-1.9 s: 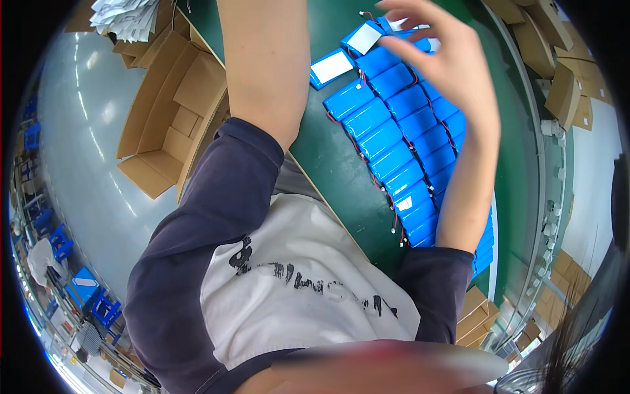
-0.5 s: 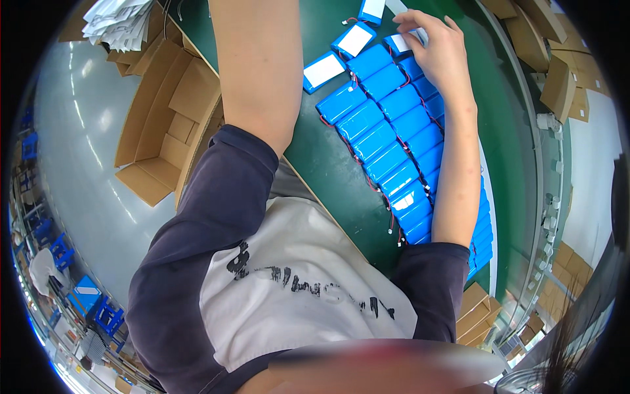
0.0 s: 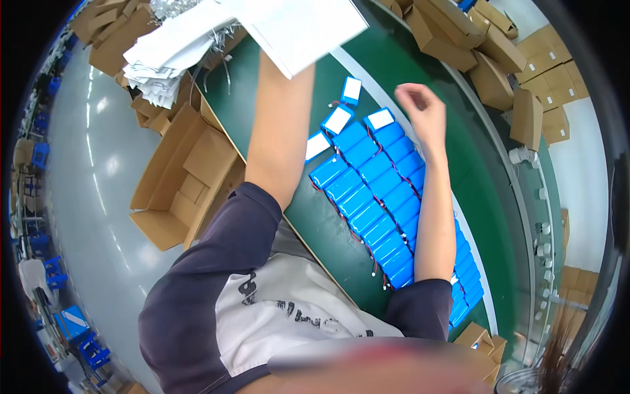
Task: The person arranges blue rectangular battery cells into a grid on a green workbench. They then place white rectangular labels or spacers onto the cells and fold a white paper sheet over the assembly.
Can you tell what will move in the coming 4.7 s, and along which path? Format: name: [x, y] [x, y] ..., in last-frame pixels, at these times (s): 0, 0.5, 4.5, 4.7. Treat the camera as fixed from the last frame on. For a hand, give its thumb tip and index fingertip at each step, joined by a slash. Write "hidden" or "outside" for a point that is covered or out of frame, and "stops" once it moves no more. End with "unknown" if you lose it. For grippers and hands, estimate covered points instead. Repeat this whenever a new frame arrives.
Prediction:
white label backing sheet: [300, 28] [401, 62] hidden hidden
left hand: outside/[330, 6] outside unknown
right hand: [397, 92]/[399, 89] [358, 94]/[413, 50] [360, 154]/[368, 138] [360, 154]/[372, 144]

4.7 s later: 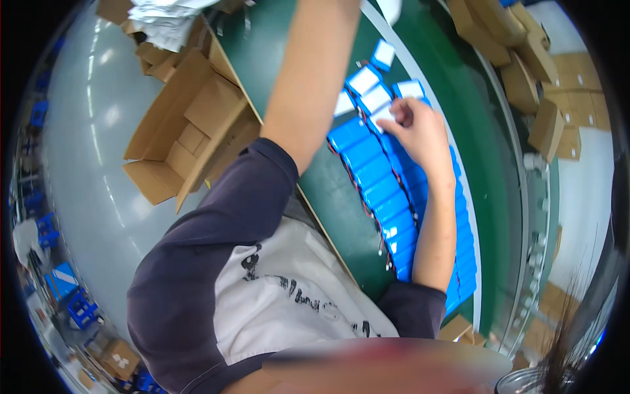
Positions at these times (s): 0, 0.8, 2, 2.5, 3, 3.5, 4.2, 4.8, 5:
white label backing sheet: hidden hidden [577, 185] [481, 128] [557, 141] [498, 134] [517, 145] [539, 154] [536, 156]
right hand: [382, 122]/[396, 114] [380, 112]/[391, 110] [603, 247]/[611, 198] [551, 127]/[527, 85] [544, 138]/[537, 93] [554, 123]/[518, 87] [580, 162]/[553, 148] [580, 162]/[564, 137] [584, 173]/[568, 152]

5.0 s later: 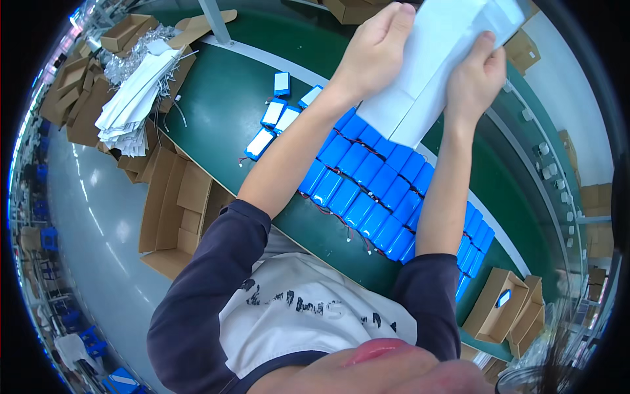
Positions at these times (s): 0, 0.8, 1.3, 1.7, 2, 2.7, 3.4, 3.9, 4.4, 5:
white label backing sheet: [433, 64] [373, 66] [350, 54] [336, 44] [244, 43] [240, 226] [241, 208] [250, 217] [249, 212] [252, 220]
white rectangular label: hidden hidden hidden hidden hidden [302, 163] [317, 131] [300, 163] stops
white rectangular label: hidden hidden hidden hidden hidden [318, 169] [331, 142] [318, 172] [323, 164] [316, 167]
white rectangular label: hidden hidden hidden hidden hidden hidden hidden [328, 179] [334, 174] [341, 181]
white rectangular label: hidden hidden hidden hidden [368, 104] [334, 182] [349, 155] [342, 181] [354, 179] [358, 177]
left hand: [415, 15]/[421, 34] outside outside outside outside [250, 192]/[261, 168] [273, 177]/[288, 157] [267, 187]/[288, 166] [285, 186]/[300, 169] [285, 198]/[306, 176]
right hand: [491, 35]/[466, 34] [401, 22]/[381, 27] [426, 23]/outside [408, 29]/outside [414, 33]/[384, 7] [298, 150]/[302, 148] [315, 132]/[315, 122] [308, 158]/[302, 146] [324, 153]/[303, 133] [318, 161]/[304, 147]

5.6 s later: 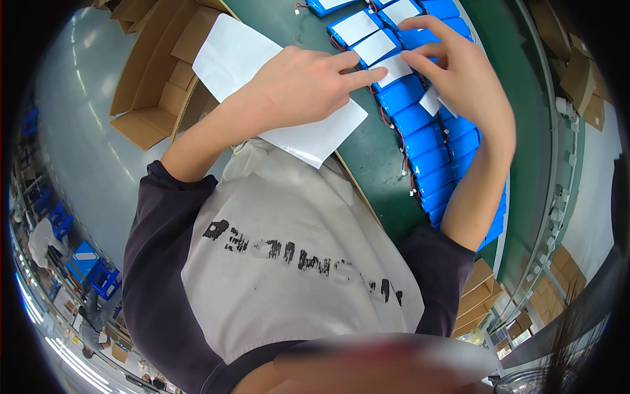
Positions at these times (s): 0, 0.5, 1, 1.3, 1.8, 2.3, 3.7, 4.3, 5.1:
white label backing sheet: [279, 91] [288, 79] [299, 68] [299, 66] [294, 59] [301, 51] hidden outside [274, 66]
white rectangular label: [431, 100] [441, 45] [425, 25] [422, 26] [411, 19] [392, 9] hidden hidden [433, 39]
left hand: [336, 84]/[379, 72] [364, 69]/[387, 61] [383, 57]/[406, 42] [382, 57]/[405, 40] [386, 55]/[407, 41] [363, 3]/outside unknown
right hand: [413, 56]/[409, 31] [466, 36]/[451, 9] [452, 27]/[450, 18] [444, 29]/[442, 26] [463, 10]/outside [414, 21]/[414, 8] [418, 13]/[419, 2] [416, 20]/[416, 10] [453, 36]/[443, 1]

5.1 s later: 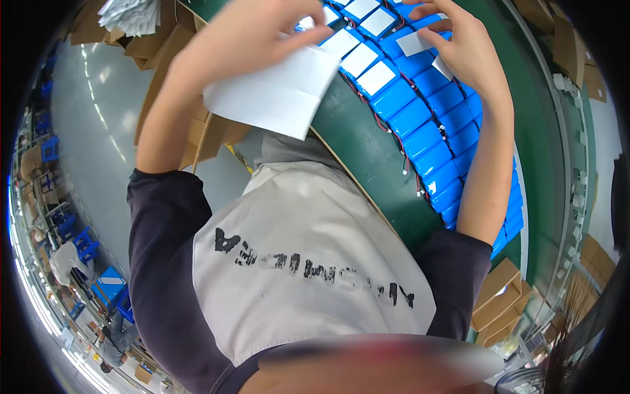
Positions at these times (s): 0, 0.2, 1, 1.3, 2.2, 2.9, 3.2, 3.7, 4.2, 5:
white label backing sheet: [274, 89] [287, 91] [302, 71] [307, 67] [320, 59] [320, 59] [321, 56] [161, 25] outside outside
white rectangular label: [414, 42] [402, 40] stops
white rectangular label: [443, 68] [435, 59] [428, 53] [502, 35] [418, 12] [403, 9] [413, 13] hidden hidden hidden
left hand: [321, 28]/[310, 25] [353, 60]/[356, 43] [374, 54]/[382, 47] [383, 51]/[394, 43] [387, 30]/[402, 7] [388, 33]/[402, 13] [392, 30]/[406, 15] unknown
right hand: [430, 35]/[414, 3] [415, 29]/[399, 0] [407, 14]/outside [482, 13]/outside [421, 4]/outside [411, 4]/outside [419, 10]/outside [328, 23]/outside outside outside

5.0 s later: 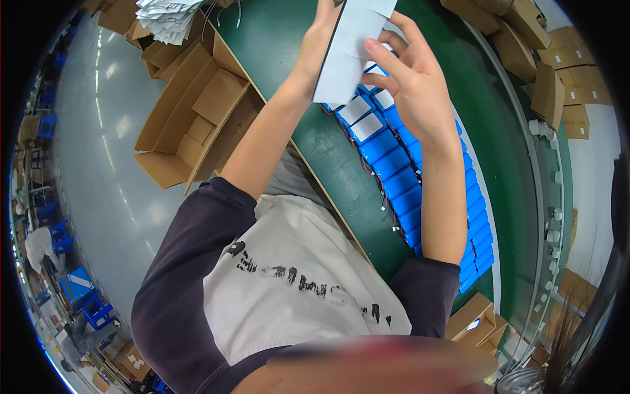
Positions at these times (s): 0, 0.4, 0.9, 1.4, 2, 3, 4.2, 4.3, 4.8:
white label backing sheet: [346, 49] [315, 34] [267, 30] stops
white rectangular label: hidden hidden [439, 90] [434, 98] [432, 101] [432, 100] hidden hidden [434, 100]
white rectangular label: hidden hidden hidden hidden [445, 116] [471, 106] [443, 118] stops
white rectangular label: hidden [384, 90] [432, 114] [460, 130] [452, 133] [475, 127] [450, 142] [453, 136] [468, 95]
left hand: outside/[368, 3] outside [373, 60]/[379, 46] [410, 94]/[423, 81] [409, 90]/[431, 81] [411, 103]/[428, 97] [416, 117]/[432, 114] [417, 118]/[434, 114] [445, 109]/[456, 90]
right hand: [367, 42]/[371, 10] [416, 26]/[409, 23] [441, 76]/[440, 81] [437, 81]/[439, 84] [436, 87]/[439, 92] [471, 85]/[473, 73] [449, 103]/[453, 94] [456, 98]/[460, 91] [478, 90]/[482, 79]

